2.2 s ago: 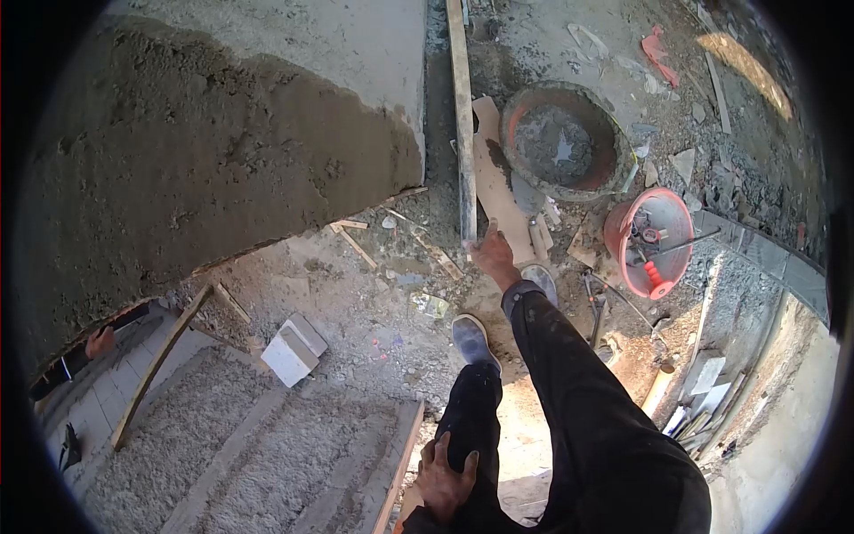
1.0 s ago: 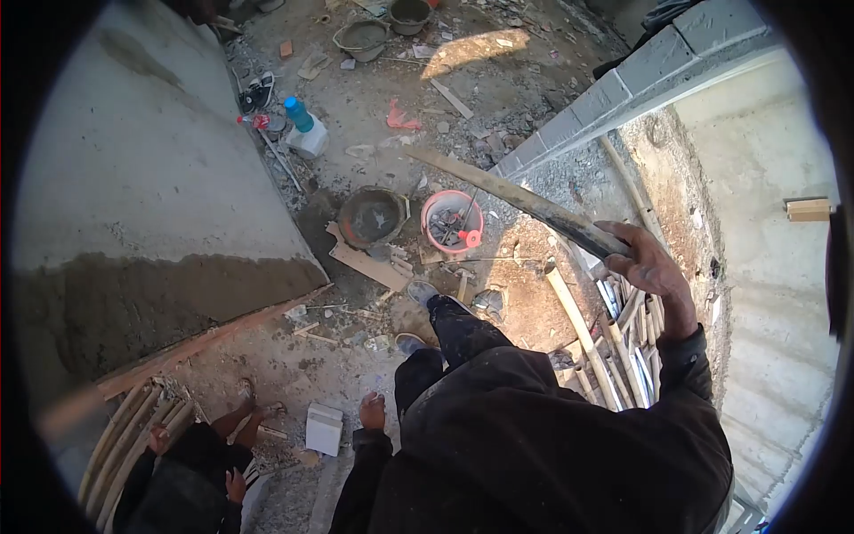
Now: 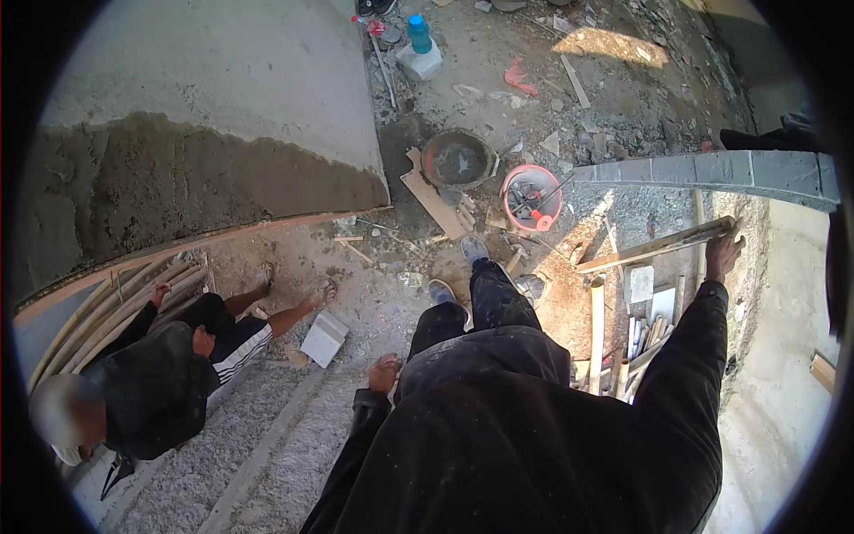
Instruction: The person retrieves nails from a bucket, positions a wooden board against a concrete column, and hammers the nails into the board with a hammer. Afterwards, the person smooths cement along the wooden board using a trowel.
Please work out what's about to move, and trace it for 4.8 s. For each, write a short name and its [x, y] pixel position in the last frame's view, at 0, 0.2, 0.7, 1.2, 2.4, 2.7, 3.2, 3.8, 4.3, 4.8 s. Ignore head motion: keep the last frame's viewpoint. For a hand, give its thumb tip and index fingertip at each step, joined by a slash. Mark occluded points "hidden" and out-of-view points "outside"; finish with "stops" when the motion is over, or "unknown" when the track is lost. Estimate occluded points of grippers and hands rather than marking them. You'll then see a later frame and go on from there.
steel trowel: [459, 206] [459, 206] [459, 206] [459, 206] [488, 116] [509, 97] [424, 214] [440, 177] [398, 255] [217, 288]
dark mortar bucket: [456, 160] [456, 160] [456, 160] [456, 160] [457, 160] [483, 149] [510, 139] stops
left hand: [400, 360]/[397, 354] [414, 360]/[409, 351] [446, 348]/[427, 341] [444, 323]/[418, 321] [440, 315]/[416, 314] [440, 320]/[416, 321] [443, 321]/[419, 321] [444, 327]/[419, 329] [335, 341]/[300, 326] [139, 302]/[44, 319]
right hand: [717, 233]/[736, 216] [679, 229]/[699, 213] [503, 259]/[505, 254] [462, 223]/[467, 219] [466, 139]/[472, 143] [484, 126]/[489, 127] [428, 221]/[432, 221] [449, 191]/[453, 193] [391, 290]/[397, 264] [244, 363]/[244, 326]

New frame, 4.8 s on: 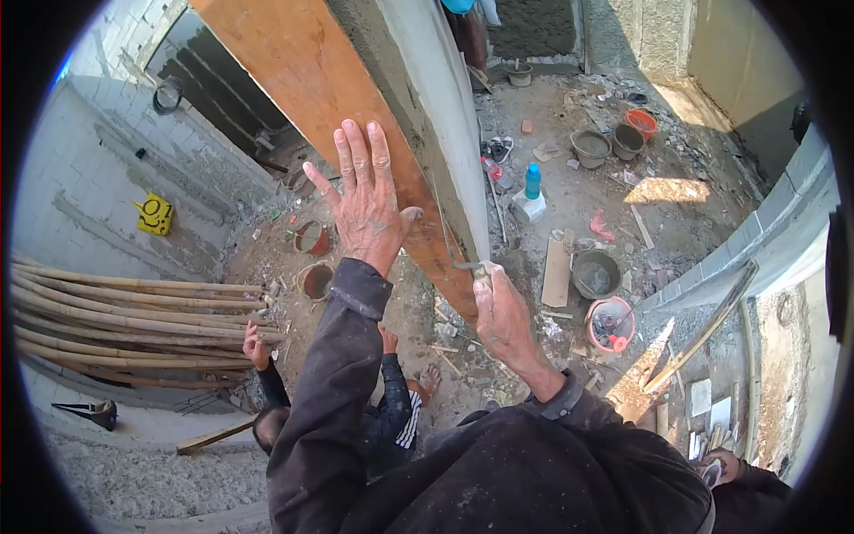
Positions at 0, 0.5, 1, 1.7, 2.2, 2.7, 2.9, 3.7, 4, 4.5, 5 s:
steel trowel: [451, 251] [440, 233] [437, 221] [441, 170] [449, 167] [445, 243] [449, 211] [453, 185] [454, 202] [456, 253] [459, 250]
left hand: [412, 209]/[371, 126] [424, 199]/[376, 125] stops
right hand: [482, 285]/[487, 264] [470, 277]/[479, 258] [472, 256]/[481, 251] [469, 200]/[476, 203] [474, 199]/[480, 200] [473, 282]/[484, 267] [476, 255]/[484, 247] [478, 217]/[485, 219] [477, 236]/[485, 234] [477, 289]/[486, 283] [482, 277]/[489, 274]

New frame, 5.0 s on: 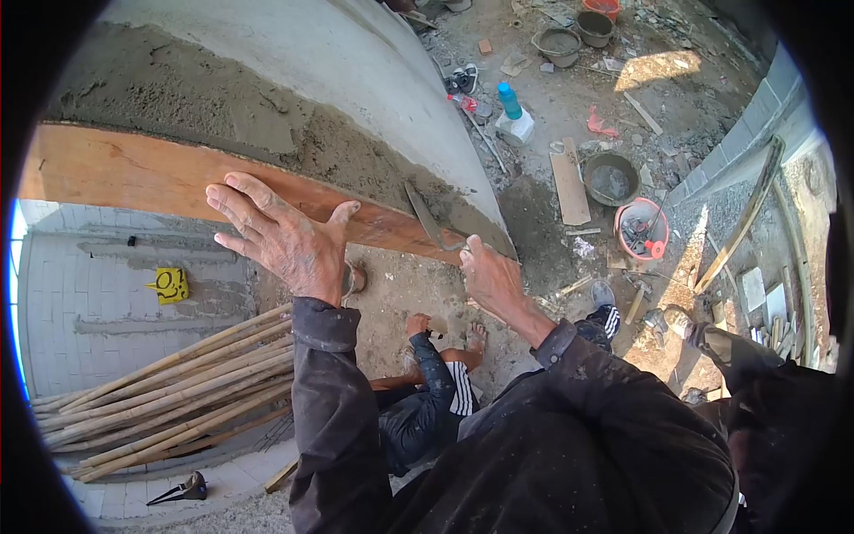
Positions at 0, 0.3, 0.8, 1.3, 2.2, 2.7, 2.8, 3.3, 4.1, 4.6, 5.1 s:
steel trowel: [430, 226] [380, 163] [422, 187] [406, 176] [445, 237] [447, 229] [435, 207] [416, 184] [442, 194] [448, 225] [457, 233]
right hand: [461, 252]/[469, 245] [421, 201]/[432, 193] [443, 210]/[454, 208] [441, 206]/[451, 201] [476, 274]/[484, 258] [474, 260]/[481, 248] [461, 244]/[468, 232] [455, 217]/[462, 209] [467, 214]/[474, 214] [480, 258]/[487, 244] [486, 270]/[493, 261]

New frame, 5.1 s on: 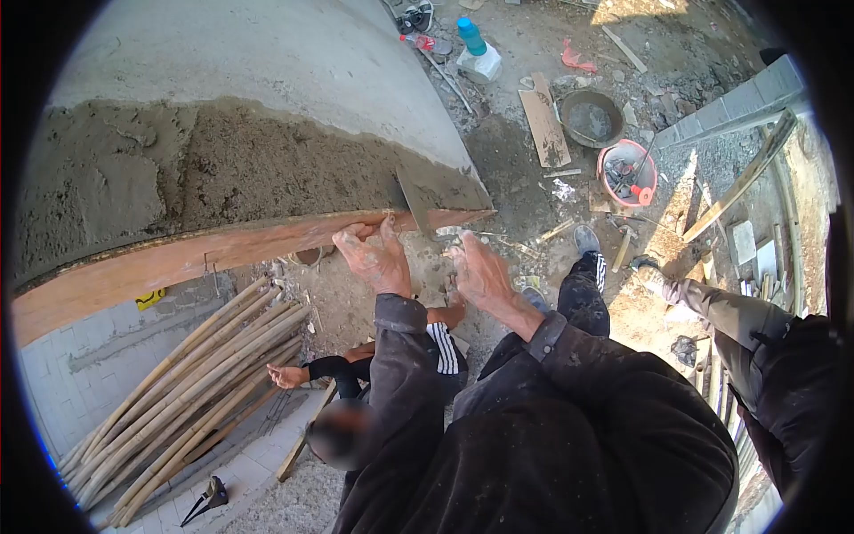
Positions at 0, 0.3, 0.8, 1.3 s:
steel trowel: [418, 212] [437, 219] [442, 223] [429, 194]
right hand: [457, 254]/[465, 242] [463, 251]/[469, 235] [471, 255]/[478, 244] [459, 228]/[466, 222]

